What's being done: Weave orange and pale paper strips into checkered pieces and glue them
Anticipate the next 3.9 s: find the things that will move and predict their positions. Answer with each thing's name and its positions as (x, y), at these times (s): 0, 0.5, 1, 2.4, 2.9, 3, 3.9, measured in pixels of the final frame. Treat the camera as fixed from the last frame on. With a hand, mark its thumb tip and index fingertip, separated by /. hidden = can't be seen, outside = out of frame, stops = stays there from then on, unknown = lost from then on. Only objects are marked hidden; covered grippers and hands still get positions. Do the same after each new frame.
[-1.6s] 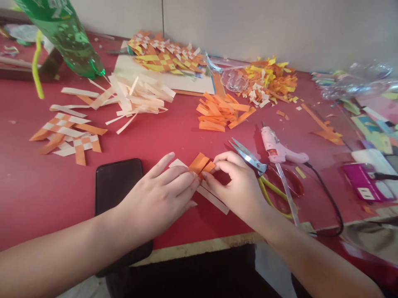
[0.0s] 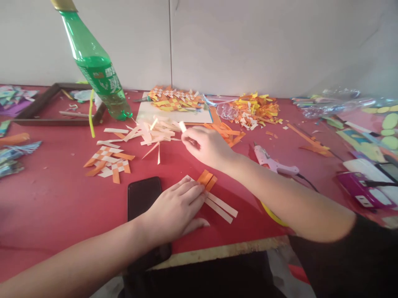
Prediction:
orange and pale paper weave with long pale ends: (206, 190) (206, 191) (205, 191) (205, 181) (205, 184) (205, 183) (205, 188)
pale paper strip: (185, 132) (215, 167) (215, 168) (219, 162) (219, 162) (220, 162) (218, 166)
left hand: (207, 222)/(206, 195) (202, 188)/(201, 179) (206, 195)/(201, 186) (210, 174)/(206, 172) (204, 170)/(201, 168) (202, 172)/(201, 167) (196, 201)/(204, 195)
right hand: (187, 140)/(183, 143) (220, 169)/(216, 164) (222, 172)/(213, 171) (220, 172)/(220, 174) (217, 174)/(217, 176) (217, 173)/(216, 175) (212, 183)/(217, 188)

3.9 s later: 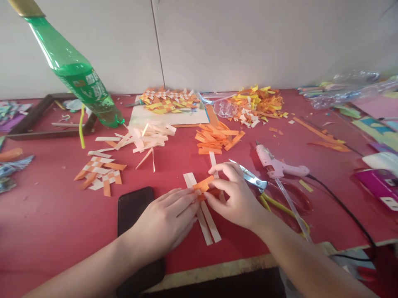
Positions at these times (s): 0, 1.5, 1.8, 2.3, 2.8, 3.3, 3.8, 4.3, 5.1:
pale paper strip: (216, 172) (214, 167) (214, 167) (214, 174) (207, 196) (208, 198) (209, 205) stops
left hand: (191, 214)/(201, 206) (194, 215)/(200, 198) (193, 214)/(200, 200) (193, 212)/(199, 199) (194, 214)/(199, 200) (195, 215)/(199, 198) (195, 215)/(199, 198) (194, 213)/(199, 199) (207, 235)/(201, 199)
right hand: (210, 191)/(215, 197) (206, 191)/(199, 190) (205, 192)/(199, 193) (217, 175)/(213, 164) (211, 188)/(218, 188) (206, 189)/(198, 187) (206, 192)/(198, 191) (207, 191)/(198, 191) (212, 194)/(199, 193)

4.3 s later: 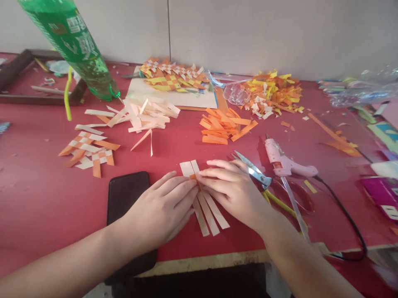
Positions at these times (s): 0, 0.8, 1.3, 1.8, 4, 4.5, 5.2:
left hand: (192, 204)/(198, 190) (204, 228)/(200, 190) (206, 238)/(200, 189) (205, 237)/(199, 189) (200, 241)/(200, 187) (200, 240)/(197, 190) (203, 239)/(197, 189)
right hand: (208, 183)/(197, 181) (212, 186)/(198, 183) (235, 187)/(219, 170) (297, 165)/(288, 151) unknown

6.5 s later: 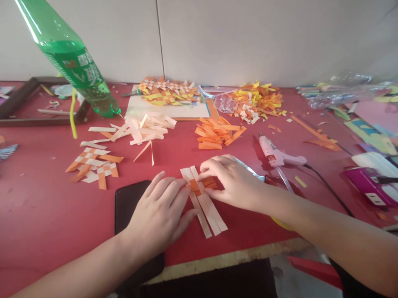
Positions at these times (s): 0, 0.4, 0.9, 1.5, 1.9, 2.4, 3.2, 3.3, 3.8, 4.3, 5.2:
orange and pale paper weave with long pale ends: (200, 192) (200, 192) (200, 191) (200, 191) (200, 192) (201, 192) (187, 153) stops
checkered woven paper fish: (88, 158) (88, 158) (88, 158) (88, 158) (88, 158) (88, 158) (95, 161) (93, 156) (108, 155) (201, 190) (205, 187)
clear flower-shaped plastic box: (226, 103) (226, 103) (226, 103) (226, 103) (226, 103) (226, 103) (226, 103) (226, 103) (224, 103) (222, 102) (199, 161)
left hand: (195, 207)/(189, 191) (198, 212)/(191, 191) (205, 226)/(199, 188) (206, 228)/(199, 186) (205, 228)/(199, 187) (211, 234)/(203, 188) (109, 152)/(94, 151) (108, 152)/(91, 148) (125, 152)/(120, 153) (212, 201)/(204, 171) (195, 173)/(195, 160)
right hand: (206, 187)/(204, 175) (207, 185)/(205, 175) (206, 185)/(205, 176) (206, 186)/(203, 175) (206, 186)/(203, 175) (209, 184)/(203, 178) (220, 165)/(213, 166) (226, 147)/(220, 147) unknown

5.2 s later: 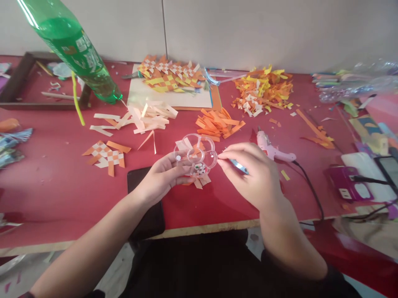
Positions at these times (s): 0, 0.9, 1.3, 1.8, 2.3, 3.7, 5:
clear flower-shaped plastic box: (196, 156) (194, 157) (194, 157) (195, 162) stops
left hand: (191, 166)/(193, 153) (192, 168)/(193, 155) (191, 168)/(192, 155) (193, 174)/(198, 162) (193, 176)/(195, 168) (195, 175)/(198, 163) (195, 171)/(198, 158)
right hand: (226, 160)/(219, 159) (214, 171)/(205, 172) (213, 172)/(203, 174) (201, 173)/(211, 181) (198, 174)/(206, 181) (202, 176)/(208, 185) (198, 179)/(204, 181)

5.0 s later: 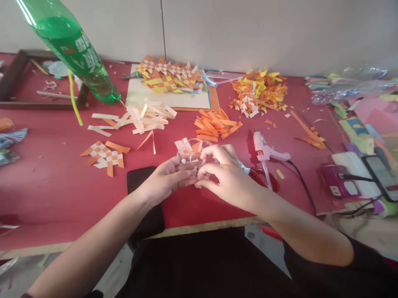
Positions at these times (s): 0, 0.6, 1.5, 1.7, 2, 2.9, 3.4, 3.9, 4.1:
clear flower-shaped plastic box: (193, 162) (186, 153) (193, 167) (193, 166) (192, 164) (192, 167) (115, 148) (132, 160) (139, 165)
left hand: (195, 171)/(197, 157) (181, 162)/(182, 154) (185, 171)/(189, 160) (185, 170)/(189, 159) (185, 171)/(189, 158) (186, 167)/(189, 160) (114, 147)/(112, 139) unknown
right hand: (197, 179)/(203, 181) (214, 165)/(213, 167) (204, 177)/(208, 177) (205, 174)/(209, 176) (205, 171)/(207, 174) (211, 183)/(216, 179) (216, 163)/(213, 166) (233, 156)/(227, 155) (232, 162)/(229, 167)

